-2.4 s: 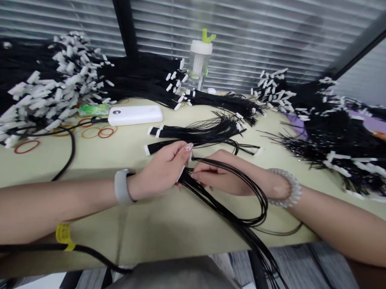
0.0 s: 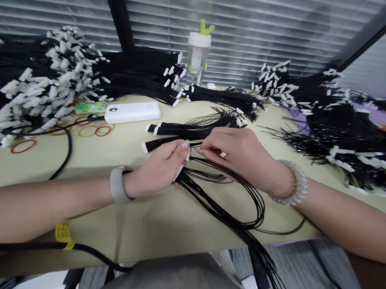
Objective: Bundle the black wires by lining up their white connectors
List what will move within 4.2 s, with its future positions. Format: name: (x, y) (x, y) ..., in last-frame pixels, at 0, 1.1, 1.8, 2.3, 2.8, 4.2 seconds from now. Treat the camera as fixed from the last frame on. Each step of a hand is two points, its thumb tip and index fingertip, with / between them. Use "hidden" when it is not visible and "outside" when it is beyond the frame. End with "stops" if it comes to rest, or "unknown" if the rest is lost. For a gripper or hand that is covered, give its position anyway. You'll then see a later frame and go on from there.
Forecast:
looped black wire bundle with white connectors: (221, 193) (221, 193) (222, 194) (221, 192) (219, 188) (219, 221)
left hand: (192, 144)/(187, 163) (195, 145)/(188, 163) (188, 146)/(186, 157) (191, 144)/(187, 159) (190, 142)/(186, 161) (180, 169)/(178, 191)
right hand: (205, 150)/(208, 154) (202, 146)/(204, 144) (200, 171)/(214, 181) unknown

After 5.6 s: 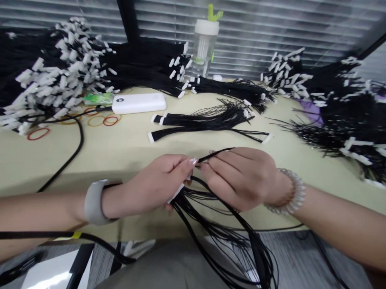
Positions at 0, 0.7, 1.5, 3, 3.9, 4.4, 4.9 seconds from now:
looped black wire bundle with white connectors: (222, 213) (227, 199) (229, 204) (225, 205) (226, 204) (229, 200) (230, 198)
left hand: (197, 161)/(187, 182) (187, 150)/(186, 167) (191, 158)/(187, 176) (191, 159)/(188, 181) (191, 157)/(185, 178) (188, 153)/(183, 175) (188, 152)/(184, 174)
right hand: (209, 177)/(209, 173) (208, 192)/(223, 205) (201, 195)/(208, 205) (213, 164)/(213, 167) (216, 168)/(221, 157) (207, 200)/(221, 214) (193, 192)/(206, 211)

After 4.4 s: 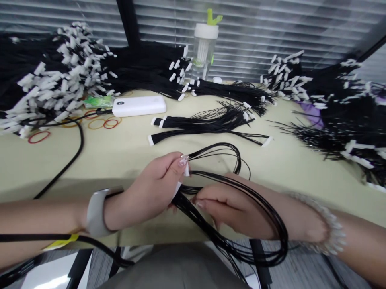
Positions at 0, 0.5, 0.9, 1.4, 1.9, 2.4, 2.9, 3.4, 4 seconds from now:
looped black wire bundle with white connectors: (228, 206) (230, 204) (228, 202) (228, 201) (228, 202) (230, 202) (230, 208) (228, 212) (226, 213)
right hand: (207, 205)/(220, 220) (192, 198)/(205, 216) (194, 198)/(202, 213) (198, 200)/(206, 214) (196, 198)/(198, 208) (272, 103)/(267, 95) (230, 156)/(225, 158) (215, 170)/(212, 176) (219, 176)/(218, 177)

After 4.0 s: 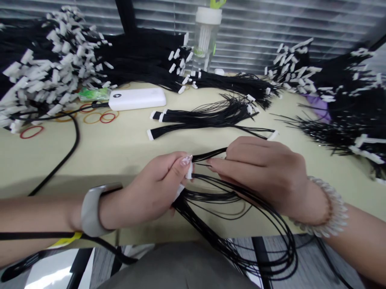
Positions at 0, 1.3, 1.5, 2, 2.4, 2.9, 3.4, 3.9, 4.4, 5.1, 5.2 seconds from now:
looped black wire bundle with white connectors: (232, 213) (232, 208) (233, 204) (235, 205) (237, 205) (233, 206) (232, 206) (231, 209) (233, 217) (234, 209) (233, 203)
left hand: (189, 156)/(185, 182) (189, 152)/(185, 175) (189, 152)/(184, 174) (192, 155)/(187, 176) (193, 157)/(185, 178) (193, 159)/(184, 180) (191, 158)/(184, 181) (192, 158)/(185, 182) (196, 165)/(184, 187) (197, 158)/(188, 179) (191, 151)/(186, 172)
right hand: (224, 172)/(223, 174) (217, 197)/(247, 203) (205, 201)/(217, 212) (198, 199)/(211, 210) (204, 199)/(209, 208) (275, 115)/(266, 111) (284, 122)/(273, 102) (227, 165)/(230, 170) (217, 168)/(216, 173) (216, 171)/(212, 158) (228, 167)/(228, 155)

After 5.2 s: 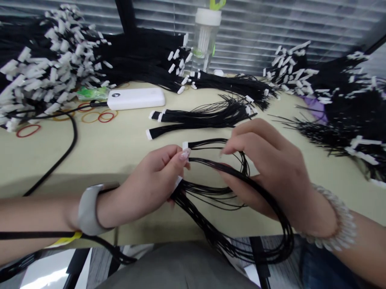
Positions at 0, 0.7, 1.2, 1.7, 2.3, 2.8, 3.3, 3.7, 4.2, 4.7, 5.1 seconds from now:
looped black wire bundle with white connectors: (230, 202) (233, 199) (231, 198) (242, 196) (230, 200) (230, 204) (227, 205) (227, 206) (226, 205) stops
left hand: (190, 151)/(184, 172) (186, 152)/(178, 172) (188, 154)/(178, 172) (191, 155)/(183, 174) (190, 158)/(181, 175) (190, 155)/(183, 177) (189, 154)/(182, 177) (190, 154)/(183, 177) (189, 154)/(182, 177) (190, 156)/(182, 179) (192, 159)/(184, 179)
right hand: (226, 167)/(226, 155) (196, 200)/(217, 212) (199, 200)/(209, 209) (231, 183)/(238, 193) (322, 78)/(314, 65) (241, 151)/(245, 151) (224, 166)/(223, 166) (228, 166)/(226, 166) (226, 171)/(230, 174) unknown

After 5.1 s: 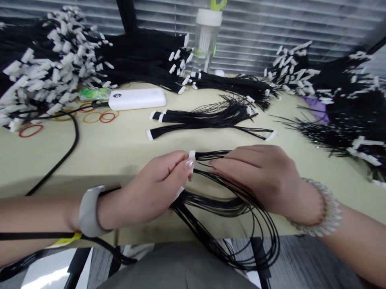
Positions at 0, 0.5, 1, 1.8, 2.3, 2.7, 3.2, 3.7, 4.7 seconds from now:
looped black wire bundle with white connectors: (226, 209) (227, 213) (224, 213) (229, 217) (232, 207) (231, 204) (231, 204) (231, 204) (226, 203)
right hand: (223, 174)/(222, 173) (224, 178)/(226, 177) (222, 174)/(221, 175) (216, 181)/(219, 176) (204, 213)/(226, 226) (202, 207)/(219, 219) (205, 206)/(218, 219) (239, 173)/(244, 177) (323, 80)/(319, 57)

